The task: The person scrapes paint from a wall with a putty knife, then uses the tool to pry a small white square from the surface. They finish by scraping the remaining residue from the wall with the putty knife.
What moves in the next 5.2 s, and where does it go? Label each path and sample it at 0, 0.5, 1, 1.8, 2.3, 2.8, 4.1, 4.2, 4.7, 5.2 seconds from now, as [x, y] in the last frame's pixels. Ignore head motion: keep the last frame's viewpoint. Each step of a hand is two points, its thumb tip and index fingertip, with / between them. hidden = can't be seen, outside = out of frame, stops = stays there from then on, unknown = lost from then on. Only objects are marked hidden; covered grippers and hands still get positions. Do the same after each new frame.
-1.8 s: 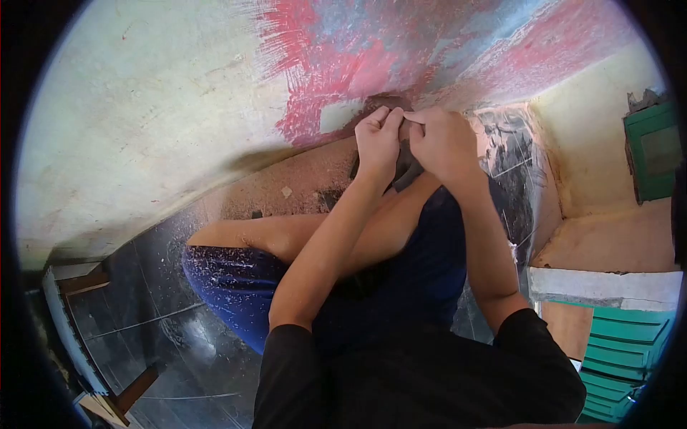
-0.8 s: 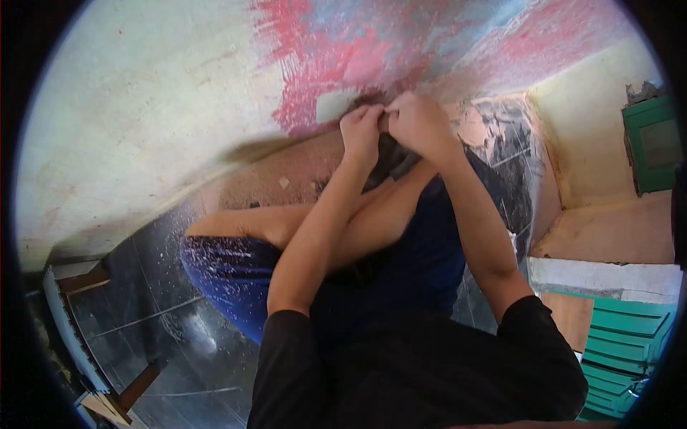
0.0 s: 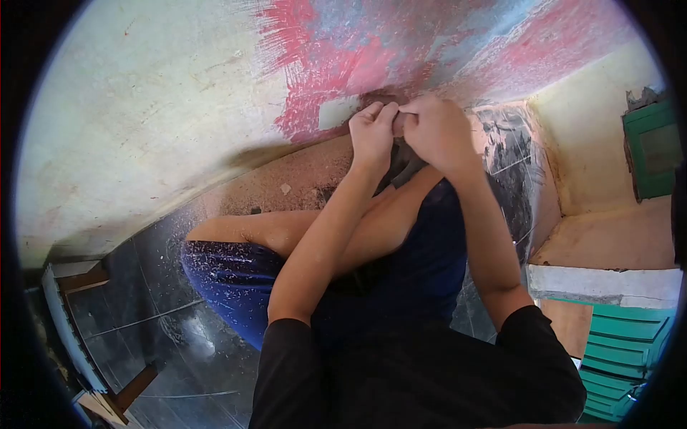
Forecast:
metal putty knife: [390, 104] [386, 108] [383, 111] [385, 109] [383, 111] [384, 114] [410, 101] [409, 100] [384, 111] [374, 120]
left hand: [393, 100]/[396, 107] [388, 113]/[391, 124] [384, 109]/[386, 123] [387, 110]/[388, 121] [384, 115]/[384, 124] [385, 112]/[384, 126] [416, 104]/[419, 113] [411, 98]/[416, 108] [386, 114]/[391, 117] [376, 123]/[382, 128]
right hand: [409, 115]/[409, 113] [403, 117]/[403, 119] [399, 116]/[395, 115] [403, 122]/[400, 120] [398, 125]/[398, 128] [398, 122]/[395, 121] [431, 109]/[427, 108] [427, 112]/[421, 106] [402, 124]/[400, 127] [392, 132]/[387, 130]

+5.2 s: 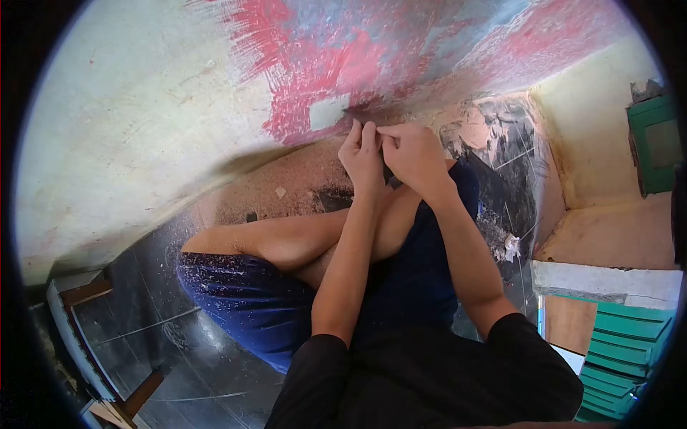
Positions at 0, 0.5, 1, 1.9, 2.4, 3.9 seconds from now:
metal putty knife: [367, 120] [370, 121] [373, 121] [368, 125] [359, 132] [363, 136]
left hand: [370, 123]/[377, 128] [376, 123]/[374, 114] [383, 120]/[369, 114] [376, 129]/[371, 120] [362, 134]/[368, 133] [361, 139]/[366, 137]
right hand: [387, 133]/[381, 130] [394, 133]/[389, 130] [399, 126]/[395, 128] [387, 139]/[384, 139] [370, 139]/[369, 142] [370, 148]/[372, 153]

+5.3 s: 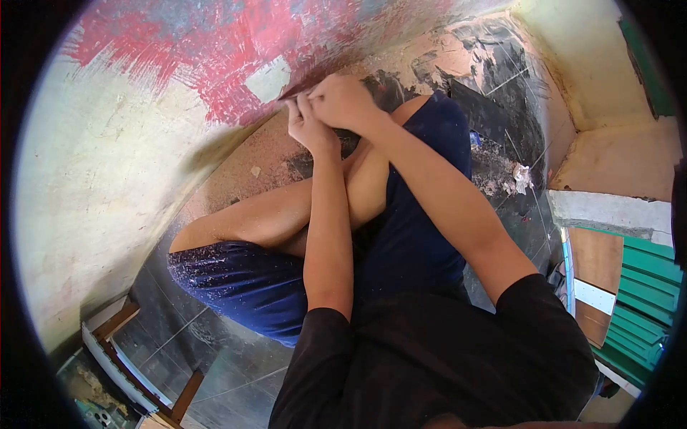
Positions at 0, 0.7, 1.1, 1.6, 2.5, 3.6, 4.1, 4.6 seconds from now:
metal putty knife: [301, 94] [297, 99] [292, 103] [300, 90] [291, 107] [296, 93] stops
left hand: [303, 97]/[308, 92] [303, 97]/[307, 92] [297, 100]/[303, 96] [306, 90]/[312, 86] [286, 104]/[297, 107] [300, 95]/[302, 86] stops
right hand: [315, 97]/[318, 100] [318, 101]/[314, 100] [307, 103]/[311, 104] [321, 92]/[320, 94] [295, 109]/[308, 113] [313, 102]/[314, 103] [317, 97]/[313, 95] [315, 96]/[319, 100]

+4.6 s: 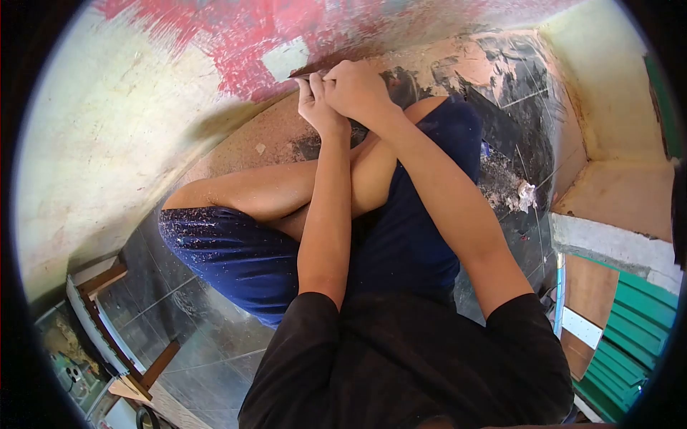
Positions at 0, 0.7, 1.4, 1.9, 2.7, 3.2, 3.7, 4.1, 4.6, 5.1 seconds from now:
left hand: [315, 73]/[322, 72] [295, 94]/[313, 92] [321, 76]/[315, 65] [315, 82]/[313, 73] [310, 83]/[313, 77] [311, 82]/[314, 77] [311, 79]/[315, 74] [310, 81]/[313, 76] [302, 84]/[305, 78] [307, 83]/[308, 76]
right hand: [328, 80]/[332, 85] [311, 97]/[325, 96] [329, 82]/[332, 86] [321, 87]/[326, 92] [314, 88]/[319, 92] [318, 91]/[322, 94] [317, 87]/[325, 94] [316, 90]/[322, 95] [313, 95]/[321, 101] [308, 92]/[321, 98]

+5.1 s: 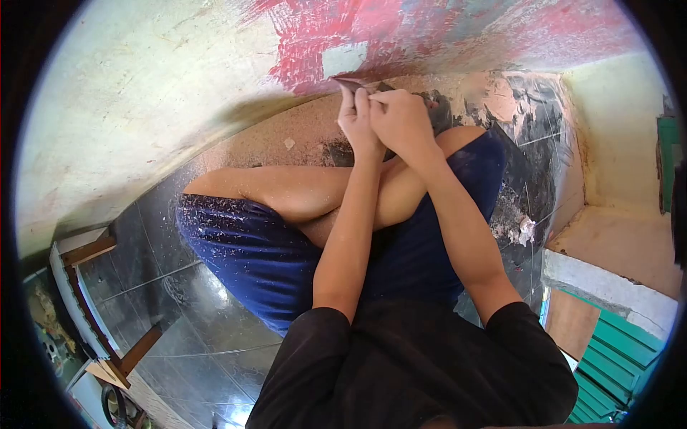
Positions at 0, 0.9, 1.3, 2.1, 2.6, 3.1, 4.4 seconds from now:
metal putty knife: [356, 86] [353, 83] [346, 90] [344, 89] [336, 95] [334, 94] [353, 71]
left hand: [361, 90]/[363, 83] [362, 86]/[364, 80] [348, 93]/[351, 87] [355, 90]/[358, 84] [334, 91]/[341, 88] [343, 96]/[342, 96] [361, 74]/[371, 84]
right hand: [365, 100]/[372, 108] [374, 94]/[374, 100] [356, 106]/[362, 112] [358, 97]/[362, 102] [350, 99]/[353, 108] [345, 104]/[355, 111] [361, 80]/[379, 87]

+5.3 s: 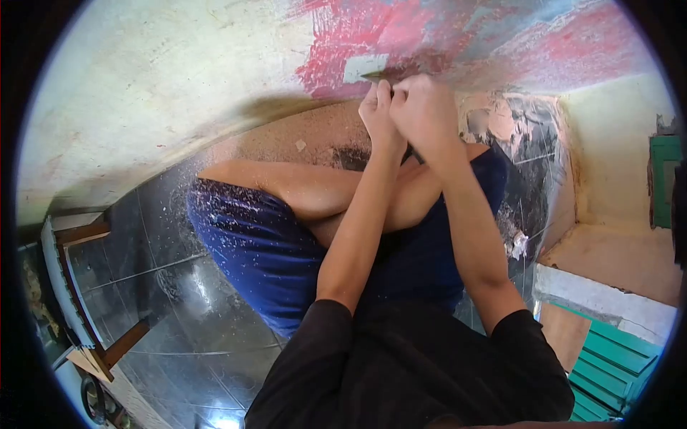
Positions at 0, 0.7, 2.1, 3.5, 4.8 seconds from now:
metal putty knife: [382, 77] [396, 80] [396, 90] [397, 87] [388, 95]
left hand: [388, 84]/[395, 97] [398, 80]/[403, 99] [401, 91]/[410, 101] [394, 85]/[402, 96] [380, 96]/[388, 106]
right hand: [388, 91]/[400, 103] [412, 89]/[410, 94] [417, 108]/[413, 110] [412, 95]/[414, 102] [398, 113]/[394, 117]

